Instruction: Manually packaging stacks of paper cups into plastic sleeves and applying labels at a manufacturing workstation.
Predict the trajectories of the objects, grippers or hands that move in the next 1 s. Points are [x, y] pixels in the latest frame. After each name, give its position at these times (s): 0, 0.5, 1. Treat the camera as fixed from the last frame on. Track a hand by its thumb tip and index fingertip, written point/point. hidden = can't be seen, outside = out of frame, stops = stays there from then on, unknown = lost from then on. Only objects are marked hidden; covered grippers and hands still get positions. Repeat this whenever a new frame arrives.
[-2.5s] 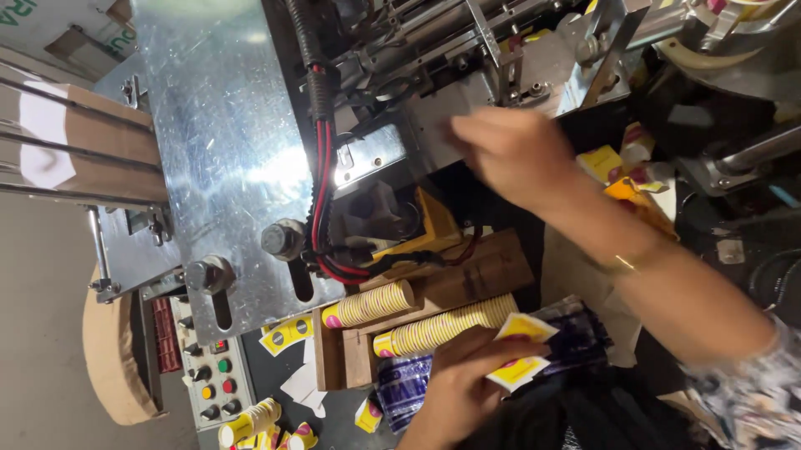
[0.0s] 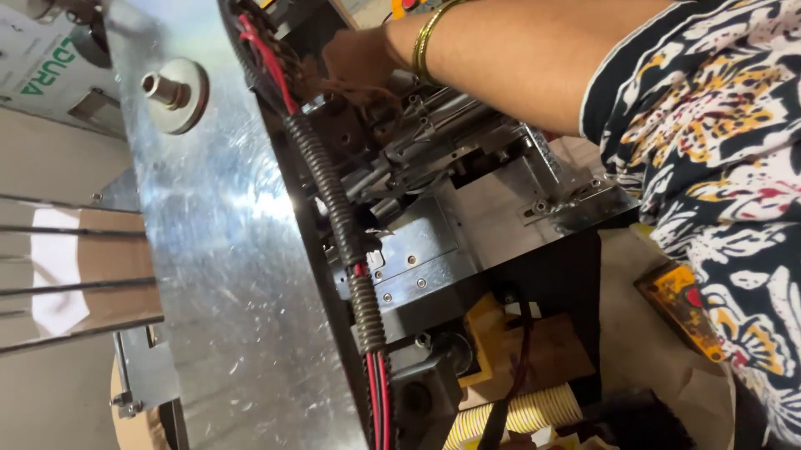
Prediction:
right hand: [357, 104]/[359, 88] [715, 192]/[712, 157] outside

